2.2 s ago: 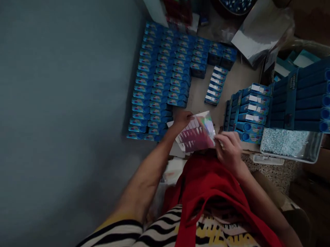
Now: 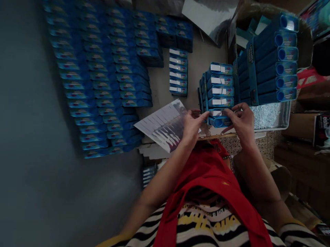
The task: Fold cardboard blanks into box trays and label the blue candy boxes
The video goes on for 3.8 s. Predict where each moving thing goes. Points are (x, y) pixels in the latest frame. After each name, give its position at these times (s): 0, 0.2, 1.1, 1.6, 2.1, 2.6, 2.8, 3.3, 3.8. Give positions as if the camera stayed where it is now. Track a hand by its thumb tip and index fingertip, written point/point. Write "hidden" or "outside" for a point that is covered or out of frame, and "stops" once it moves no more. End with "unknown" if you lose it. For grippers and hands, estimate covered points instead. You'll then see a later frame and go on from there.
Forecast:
holographic sticker sheet: (164, 126) (164, 126) (164, 126) (170, 129) (175, 141) (179, 155) (179, 155) (182, 154) (185, 151)
left hand: (206, 110)/(199, 114) (215, 131)/(208, 122) (214, 123)/(205, 127) (172, 108)/(174, 108) (172, 121)/(175, 121) (174, 130)/(177, 131) (176, 129)/(179, 130) stops
right hand: (225, 107)/(233, 111) (231, 107)/(236, 115) (222, 120)/(235, 115) (197, 138)/(194, 137) (180, 127)/(174, 116) (187, 139)/(178, 130) (189, 139)/(180, 128) (189, 141)/(182, 134) (186, 138)/(184, 133)

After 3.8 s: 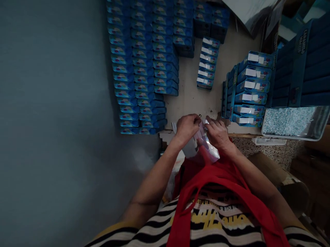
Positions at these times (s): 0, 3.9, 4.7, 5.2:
holographic sticker sheet: (203, 144) (188, 115) stops
small holographic sticker: hidden (245, 109) (237, 92) (235, 92)
left hand: (199, 121)/(200, 121) (230, 88)/(234, 91) (235, 90)/(230, 94) (233, 90)/(226, 95)
right hand: (206, 131)/(204, 126) (257, 111)/(254, 114) (243, 89)/(242, 95) (240, 88)/(245, 94)

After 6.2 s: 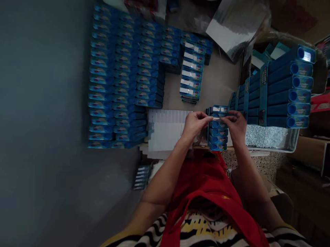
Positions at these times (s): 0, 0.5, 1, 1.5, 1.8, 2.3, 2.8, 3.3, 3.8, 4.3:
holographic sticker sheet: (168, 130) (168, 130) (173, 133) (166, 135) (170, 143) (168, 153) (164, 139) (162, 140) (164, 151) (161, 146)
left hand: (214, 117)/(209, 120) (213, 116)/(209, 120) (180, 119)/(181, 114) (172, 118)/(170, 117) (142, 133)/(135, 135) (146, 153)/(141, 141) (146, 144)/(146, 135) (142, 138)/(141, 142) (154, 139)/(155, 140) (139, 133)/(130, 135)
right hand: (223, 116)/(229, 112) (220, 114)/(230, 111) (201, 139)/(202, 134) (187, 137)/(192, 132) (192, 139)/(196, 134) (193, 137)/(193, 125) (192, 130)/(194, 122) (176, 133)/(174, 127) (165, 134)/(166, 133) (174, 125)/(188, 126)

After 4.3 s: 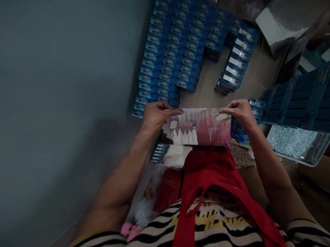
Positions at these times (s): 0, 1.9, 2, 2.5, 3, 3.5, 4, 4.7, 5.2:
holographic sticker sheet: (200, 126) (207, 120) (202, 117) (204, 110) stops
small holographic sticker: hidden hidden (197, 122) (244, 127) (247, 119) stops
small holographic sticker: hidden hidden hidden hidden (249, 132) (255, 130) (254, 133) (246, 126) (247, 126)
left hand: (183, 110)/(175, 111) (186, 102)/(188, 104) (184, 98)/(184, 96) (243, 124)/(235, 123) (244, 115)/(241, 116) (236, 116)/(232, 115) (250, 131)/(241, 132) unknown
right hand: (218, 110)/(226, 114) (194, 125)/(196, 127) (203, 128)/(204, 129) (249, 128)/(249, 132) (253, 119)/(252, 122) (259, 117)/(263, 119) (262, 120)/(263, 122) (251, 125)/(259, 124) (256, 125)/(265, 122)

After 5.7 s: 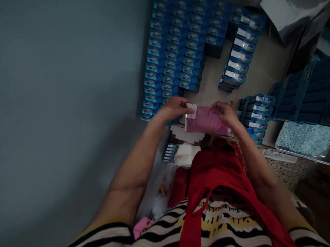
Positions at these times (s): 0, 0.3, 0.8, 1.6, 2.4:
holographic sticker sheet: (206, 119) (205, 120) (208, 123) (209, 111) (209, 111)
small holographic sticker: hidden hidden hidden (222, 133) (249, 133)
small holographic sticker: hidden hidden hidden (226, 149) (250, 146)
left hand: (197, 113)/(195, 111) (197, 111)/(197, 108) (197, 110)/(197, 113) (208, 120)/(211, 121) (247, 131)/(242, 133)
right hand: (214, 110)/(210, 110) (203, 108)/(200, 101) (199, 118)/(197, 110) (226, 137)/(228, 139) (257, 133)/(256, 135)

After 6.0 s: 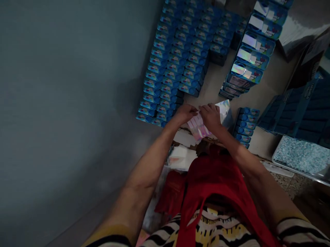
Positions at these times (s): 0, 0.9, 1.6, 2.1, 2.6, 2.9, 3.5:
small holographic sticker: hidden (214, 126) (246, 113) (244, 111) (247, 110) stops
small holographic sticker: hidden hidden (247, 125) (245, 123) (250, 121) (245, 120) (243, 117)
left hand: (197, 115)/(198, 114) (196, 113)/(199, 111) (243, 111)/(239, 114) (242, 110)/(239, 112) (243, 113)/(241, 117) (244, 119)/(238, 122) (242, 114)/(237, 117)
right hand: (201, 112)/(198, 108) (218, 129)/(217, 130) (253, 112)/(250, 115) (250, 110)/(253, 112) (261, 108)/(263, 111) (253, 113)/(258, 113) (249, 114)/(255, 118)

